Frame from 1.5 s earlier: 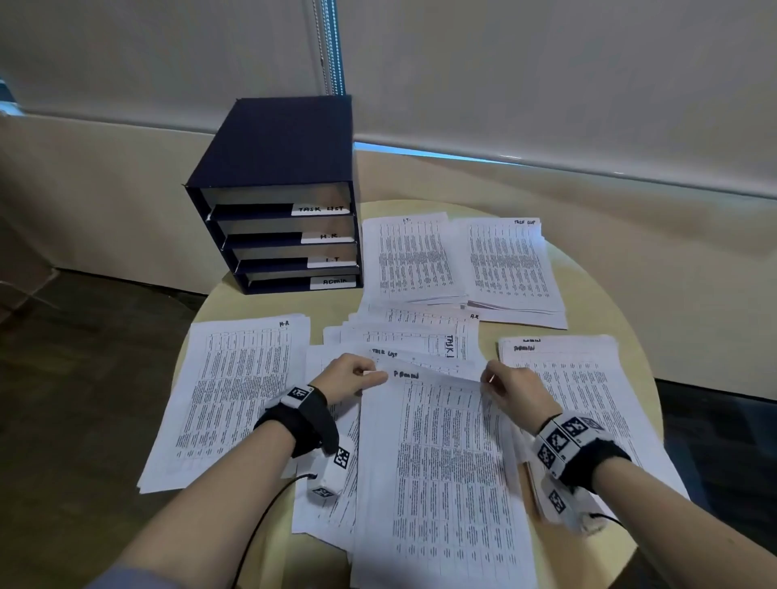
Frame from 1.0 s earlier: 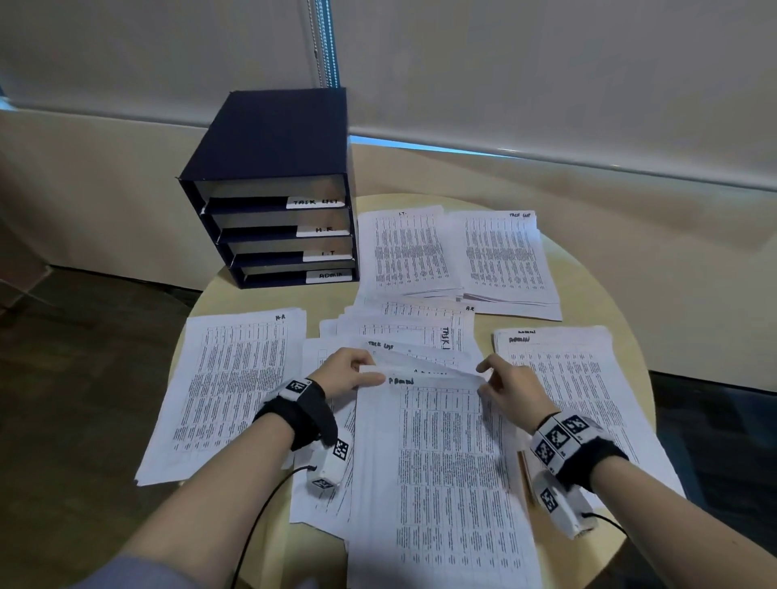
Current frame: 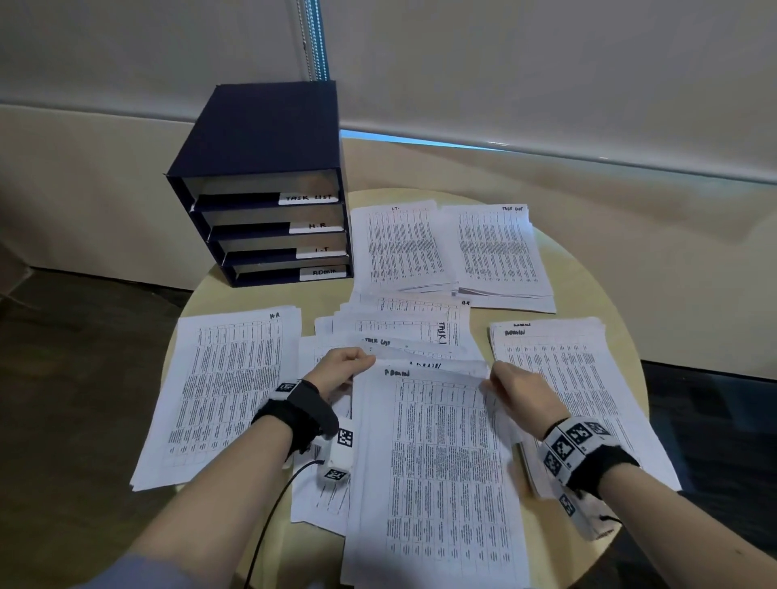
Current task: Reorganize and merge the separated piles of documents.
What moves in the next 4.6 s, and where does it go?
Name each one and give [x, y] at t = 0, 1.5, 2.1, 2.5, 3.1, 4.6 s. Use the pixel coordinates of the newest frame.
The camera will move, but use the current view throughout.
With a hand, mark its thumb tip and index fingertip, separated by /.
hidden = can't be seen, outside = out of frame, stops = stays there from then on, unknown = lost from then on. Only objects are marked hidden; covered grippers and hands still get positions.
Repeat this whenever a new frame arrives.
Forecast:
sheaf of printed sheets marked ADMIN: [435, 476] [441, 501] [442, 503] [450, 485] [449, 469] [453, 462]
sheaf of printed sheets marked TASK LIST: hidden hidden [407, 386] [368, 444] [345, 494] [345, 494]
left hand: [375, 359]/[360, 369] [378, 389]/[381, 374] [387, 361]/[389, 373] [377, 360]/[388, 334] [324, 346]/[340, 320] [378, 390]/[414, 356]
right hand: [482, 381]/[497, 388] [465, 419]/[467, 419] [470, 420]/[473, 424] [484, 411]/[483, 414] [466, 403]/[460, 403] [466, 393]/[459, 397]

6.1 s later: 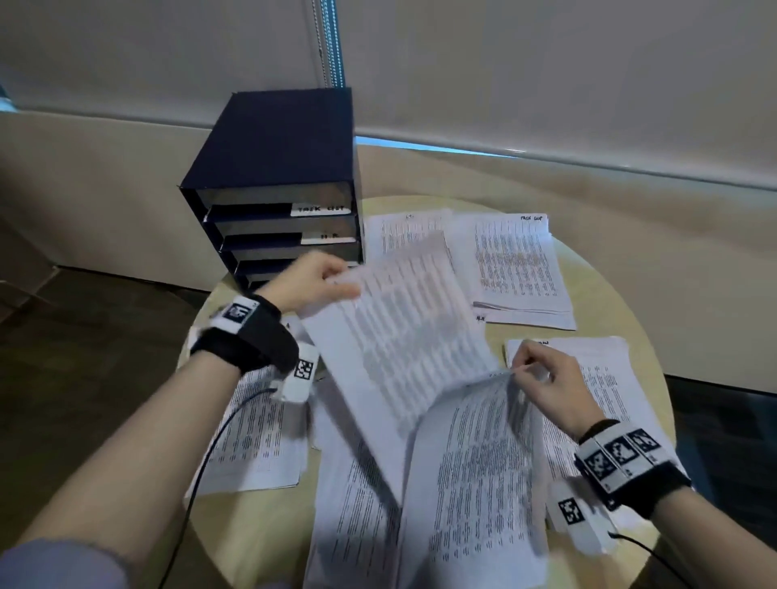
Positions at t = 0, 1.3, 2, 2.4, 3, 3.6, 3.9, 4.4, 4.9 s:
sheaf of printed sheets marked ADMIN: [474, 480] [437, 480] [436, 464] [440, 471] [434, 446] [415, 301] [409, 304] [395, 300] [572, 374]
left hand: [362, 290]/[350, 295] [388, 370]/[378, 371] [358, 360]/[355, 358] [375, 377]/[368, 381] [381, 350]/[371, 358] [361, 275]/[363, 265] [365, 303]/[356, 288] [360, 339]/[343, 320] [401, 404]/[403, 374]
right hand: [517, 376]/[518, 381] [433, 397]/[430, 388] [439, 374]/[435, 371] [439, 386]/[437, 386] [444, 354]/[441, 358] [489, 276]/[504, 253] [451, 309]/[454, 299] [437, 334]/[437, 329] [621, 389]/[628, 400]

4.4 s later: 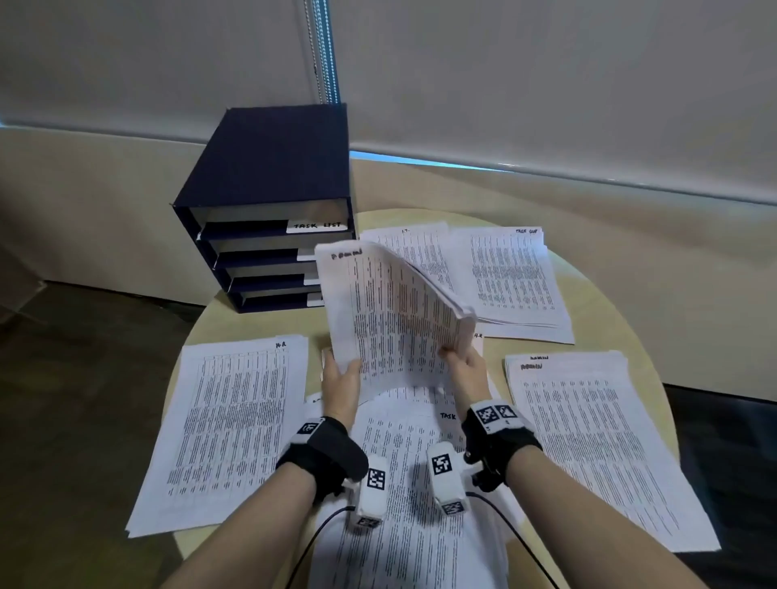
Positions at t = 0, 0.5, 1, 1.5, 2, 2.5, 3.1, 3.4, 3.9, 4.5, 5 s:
sheaf of printed sheets marked ADMIN: [395, 318] [573, 390] [599, 443] stops
sheaf of printed sheets marked TASK LIST: [407, 498] [407, 498] [414, 517] [410, 544] [416, 550] [417, 550] [418, 551] [419, 545] [431, 524] [444, 517] [431, 501]
left hand: [359, 358]/[341, 339] [402, 425]/[403, 393] [392, 410]/[388, 410] [365, 404]/[370, 398] [363, 431]/[364, 421] [368, 418]/[367, 419] [368, 411]/[371, 403] [379, 392]/[386, 356] [343, 279]/[339, 278] [368, 398]/[362, 394] [372, 402]/[365, 399]
right hand: [438, 352]/[437, 347] [624, 405]/[630, 416] [498, 413]/[497, 395] [464, 445]/[460, 452] [462, 440]/[452, 434] [457, 443]/[456, 441] [456, 448]/[447, 436] [463, 449]/[460, 453] [487, 429]/[483, 436] [470, 414]/[470, 419] [457, 400]/[451, 398]

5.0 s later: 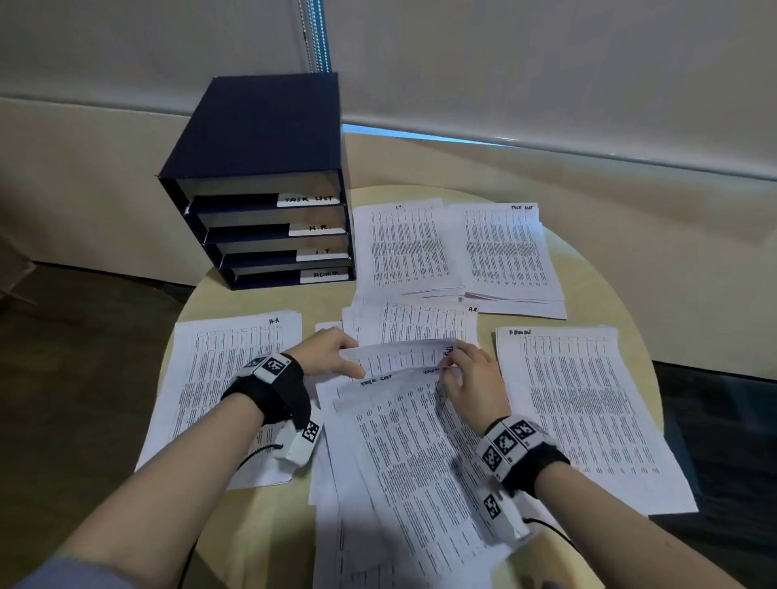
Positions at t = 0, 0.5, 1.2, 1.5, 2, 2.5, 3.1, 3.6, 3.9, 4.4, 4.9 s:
sheaf of printed sheets marked TASK LIST: [422, 468] [424, 469] [434, 479] [420, 455] [418, 309] [411, 306] [417, 281] [518, 243] [507, 257] stops
sheaf of printed sheets marked I.T.: [397, 414] [397, 414] [397, 414] [397, 414] [397, 414] [397, 414] [397, 414] [414, 394] [408, 421] [414, 459] [418, 452]
left hand: [365, 375]/[358, 372] [363, 379]/[359, 374] [362, 320]/[361, 367] [368, 381]/[376, 381] [352, 247]/[348, 234] [362, 297]/[351, 287] [368, 326]/[361, 315] [397, 393]/[390, 378] [376, 392]/[371, 386] [390, 324]/[393, 303] [380, 330]/[377, 339]
right hand: [449, 372]/[443, 371] [445, 383]/[440, 377] [453, 385]/[448, 392] [447, 368]/[440, 357] [491, 286]/[491, 270] [432, 304]/[453, 287] [477, 322]/[471, 316] [563, 279]/[571, 276] [497, 296]/[490, 286] [458, 396]/[463, 405] [472, 387]/[466, 390]

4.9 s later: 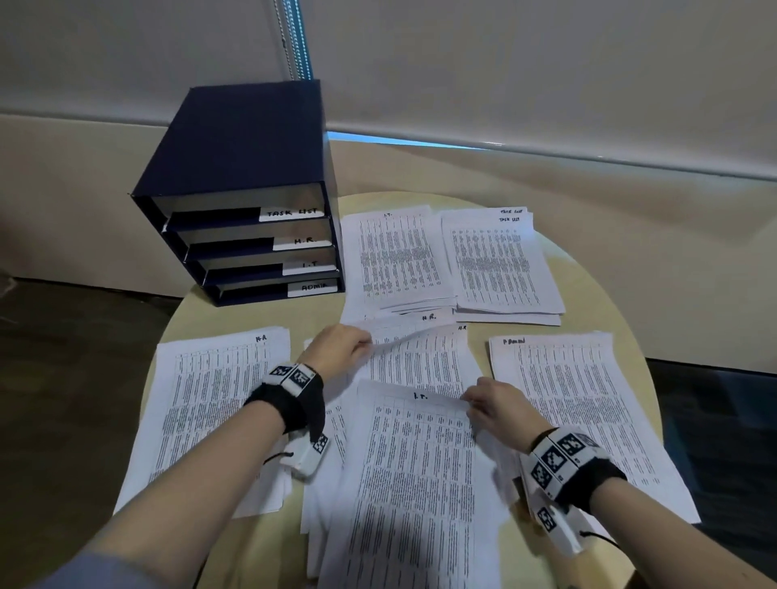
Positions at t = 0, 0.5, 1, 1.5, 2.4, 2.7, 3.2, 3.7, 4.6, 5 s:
sheaf of printed sheets marked I.T.: [410, 488] [424, 501] [436, 491] [449, 504] [450, 528] [449, 530] [454, 534] [456, 534] [430, 480] [410, 444]
printed sheets marked H.R.: [413, 362] [407, 380] [413, 373] [421, 390] [396, 428] [394, 427] [403, 433] [407, 438] hidden hidden
left hand: [371, 346]/[368, 355] [356, 375]/[353, 375] [372, 374]/[388, 368] [361, 413]/[381, 390] [337, 411]/[332, 399] [337, 402]/[314, 403] [341, 402]/[344, 395] [350, 443]/[344, 426] [269, 257]/[266, 237] [340, 332]/[318, 325]
right hand: [467, 402]/[460, 405] [461, 411]/[452, 414] [469, 398]/[463, 398] [463, 406]/[462, 406] [453, 432]/[446, 435] [455, 434]/[449, 438] [465, 442]/[457, 444] [469, 446]/[460, 448] [495, 391]/[488, 394] [462, 354]/[461, 358]

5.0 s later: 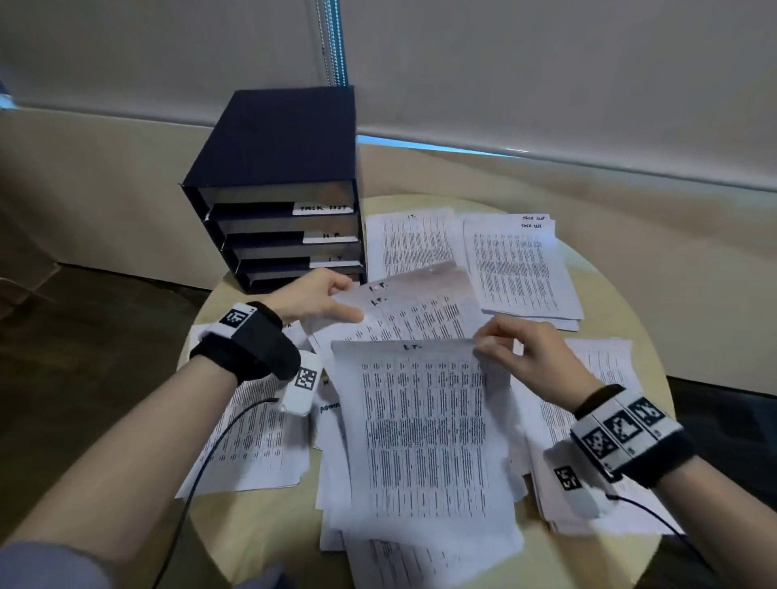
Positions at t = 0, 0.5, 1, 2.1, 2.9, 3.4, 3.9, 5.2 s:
sheaf of printed sheets marked I.T.: [422, 435] [417, 432] [429, 466] [430, 453] [417, 310] [407, 309] [435, 235] [424, 256]
left hand: [364, 319]/[344, 310] [370, 334]/[370, 330] [372, 374]/[373, 369] [379, 385]/[382, 364] [377, 322]/[365, 308] [381, 349]/[364, 338] [390, 371]/[384, 333] [408, 363]/[403, 365]
right hand: [479, 345]/[477, 348] [467, 327]/[470, 332] [450, 363]/[454, 363] [463, 397]/[470, 377] [444, 324]/[457, 307] [470, 359]/[465, 356] [466, 283]/[471, 278] [484, 401]/[484, 401]

